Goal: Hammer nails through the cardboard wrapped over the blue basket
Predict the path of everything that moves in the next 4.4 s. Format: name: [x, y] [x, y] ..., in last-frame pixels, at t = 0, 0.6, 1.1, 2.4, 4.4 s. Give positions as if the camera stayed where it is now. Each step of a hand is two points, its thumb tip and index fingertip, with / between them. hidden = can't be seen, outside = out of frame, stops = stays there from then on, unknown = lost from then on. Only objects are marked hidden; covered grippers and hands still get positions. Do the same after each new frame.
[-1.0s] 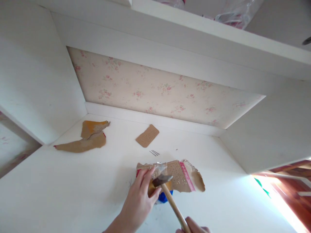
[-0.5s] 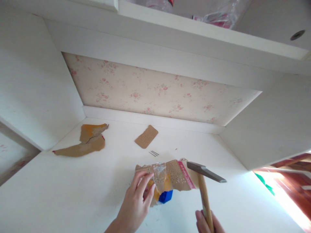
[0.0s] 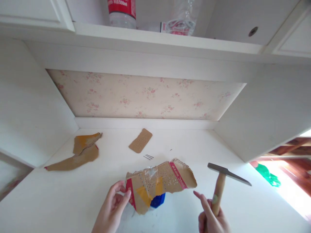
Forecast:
hammer with wooden handle: [220, 188] [211, 180] [202, 180] [229, 207] hidden
perforated cardboard with red stripes and yellow tape: [159, 182] [165, 185] [161, 189] stops
thin metal nail: [148, 157] [148, 157] [148, 157] [150, 158] [156, 195]
left hand: [129, 191]/[126, 184] [141, 204]/[138, 201] [142, 207]/[141, 210] [147, 159]/[148, 161] [154, 201]/[156, 201]
right hand: [202, 194]/[195, 195] [195, 179]/[200, 190] [190, 179]/[196, 188] [213, 213]/outside unknown

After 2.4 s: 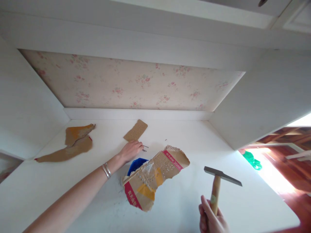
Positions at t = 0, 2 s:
thin metal nail: [144, 148] [148, 182]
left hand: [141, 149]/[143, 151] [146, 188]/[148, 187]

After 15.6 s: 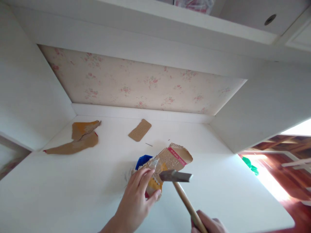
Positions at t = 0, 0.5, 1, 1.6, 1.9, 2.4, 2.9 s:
hammer with wooden handle: hidden hidden [194, 186] [178, 177] stops

